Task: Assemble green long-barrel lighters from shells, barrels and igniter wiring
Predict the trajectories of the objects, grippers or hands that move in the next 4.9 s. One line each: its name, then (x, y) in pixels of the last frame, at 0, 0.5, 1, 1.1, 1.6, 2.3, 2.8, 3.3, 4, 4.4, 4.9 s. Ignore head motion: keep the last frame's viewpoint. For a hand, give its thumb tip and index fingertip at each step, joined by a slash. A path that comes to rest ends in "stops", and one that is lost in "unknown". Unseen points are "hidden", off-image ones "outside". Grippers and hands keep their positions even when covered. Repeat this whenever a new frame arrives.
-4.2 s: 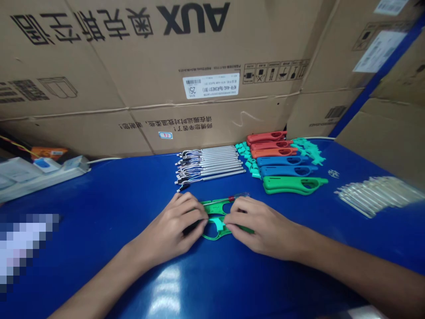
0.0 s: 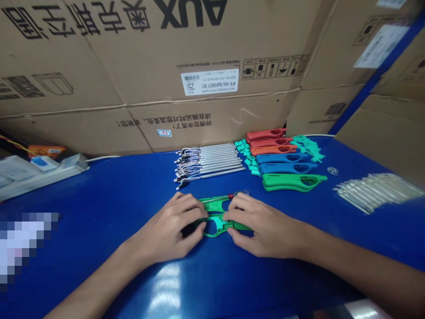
left hand: (204, 222)/(209, 224) (210, 235)/(209, 224) (210, 235)/(212, 221) (210, 235)/(212, 221) (211, 235)/(211, 222) (210, 235)/(211, 222) (210, 236)/(210, 222) (210, 235)/(212, 221) (200, 210)/(200, 206) (181, 186)/(179, 180) (183, 188)/(184, 188)
right hand: (230, 229)/(225, 230) (232, 229)/(222, 234) (233, 231)/(219, 234) (232, 229)/(221, 233) (232, 229)/(221, 233) (233, 232)/(217, 233) (232, 231)/(215, 231) (232, 230)/(217, 230) (232, 230)/(220, 231) stops

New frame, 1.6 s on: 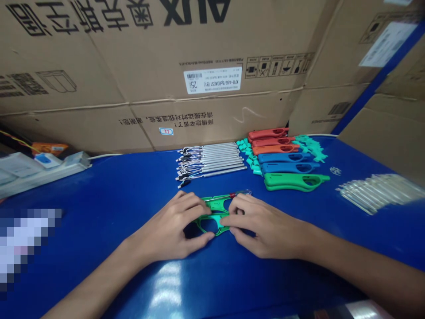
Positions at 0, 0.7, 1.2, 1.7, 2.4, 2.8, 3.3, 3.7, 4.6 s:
left hand: (212, 233)/(213, 220) (212, 233)/(212, 220) (212, 234)/(212, 221) (212, 233)/(214, 219) (202, 208)/(202, 204) (183, 184)/(181, 179) (185, 187)/(185, 187) (180, 181)/(180, 184) (181, 174)/(178, 177)
right hand: (234, 228)/(222, 232) (234, 230)/(219, 231) (234, 229)/(217, 230) (233, 228)/(219, 228) (233, 228)/(221, 230) (236, 225)/(224, 228) (235, 224)/(224, 229) (235, 224)/(224, 228) (236, 214)/(227, 217)

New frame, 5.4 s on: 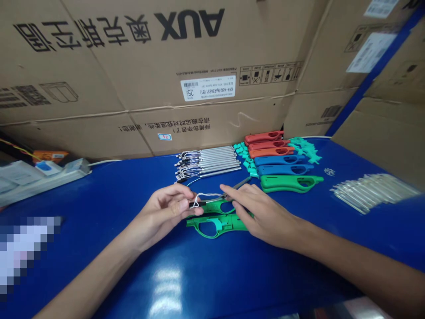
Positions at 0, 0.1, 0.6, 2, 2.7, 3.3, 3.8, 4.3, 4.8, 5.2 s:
metal barrel with igniter wiring: (227, 191) (227, 191) (237, 201) (211, 190) (212, 205) (205, 220) (201, 219) (199, 217) (195, 213) (194, 215)
left hand: (192, 204)/(192, 198) (192, 207)/(193, 200) (193, 230)/(201, 208) (174, 180)/(175, 181) (195, 220)/(196, 214) (207, 227)/(213, 221) (202, 224)/(210, 220) (200, 221)/(203, 219) (196, 215)/(197, 215) (195, 217)/(197, 217)
right hand: (237, 204)/(221, 187) (237, 204)/(221, 189) (237, 204)/(228, 199) (237, 208)/(235, 197) (231, 206)/(228, 206) (222, 226)/(211, 219) (229, 220)/(221, 205) (232, 221)/(223, 208) (235, 212)/(224, 204) (233, 216)/(229, 215)

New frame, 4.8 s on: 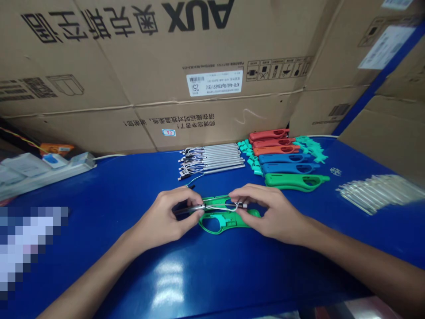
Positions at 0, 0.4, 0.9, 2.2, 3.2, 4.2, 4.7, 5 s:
right hand: (240, 208)/(229, 200) (238, 212)/(233, 211) (234, 219)/(232, 223) (240, 210)/(232, 211) (241, 210)/(232, 211) (241, 210)/(232, 214) stops

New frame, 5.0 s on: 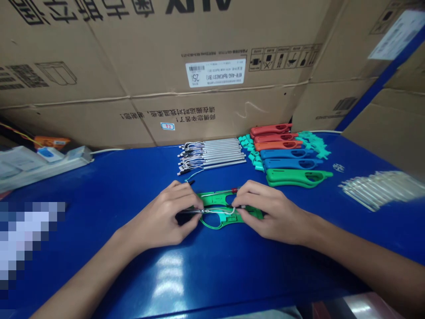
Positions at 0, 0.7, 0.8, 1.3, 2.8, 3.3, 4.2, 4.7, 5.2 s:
metal barrel with igniter wiring: (197, 211) (196, 209) (196, 209) (196, 210) (162, 215) (162, 215) (159, 215) (155, 215) (154, 216)
left hand: (200, 212)/(203, 214) (198, 211)/(204, 212) (198, 211)/(204, 211) (198, 211)/(203, 213) (221, 218)/(226, 213) (220, 219)/(222, 215) stops
right hand: (242, 207)/(232, 212) (238, 210)/(228, 207) (237, 210)/(229, 206) (234, 213)/(232, 217) (239, 214)/(232, 219) (240, 214)/(233, 220) (240, 218)/(233, 225) (236, 219)/(226, 219) (233, 222)/(230, 227)

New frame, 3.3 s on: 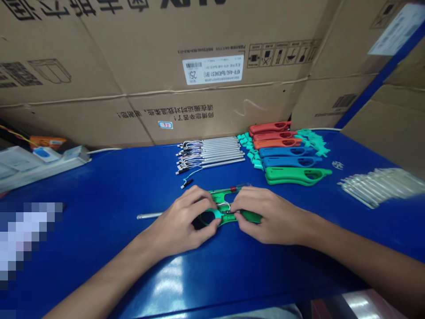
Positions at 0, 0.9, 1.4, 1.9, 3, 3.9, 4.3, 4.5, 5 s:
metal barrel with igniter wiring: (159, 214) (156, 215) (153, 215) (152, 215) (151, 215) (150, 216) (150, 216) (150, 216) (144, 217)
left hand: (219, 218)/(221, 214) (217, 216)/(219, 212) (215, 217)/(218, 215) (216, 218)/(218, 214) (215, 217)/(218, 213) (215, 220)/(218, 215) (215, 220)/(219, 215) (215, 221)/(219, 216) (207, 213)/(212, 214)
right hand: (238, 213)/(232, 219) (238, 217)/(232, 223) (235, 218)/(225, 218) (231, 221)/(228, 226) (228, 220)/(227, 222) (234, 223)/(229, 226) (233, 223)/(227, 225) (233, 223)/(227, 227) (235, 224)/(236, 233)

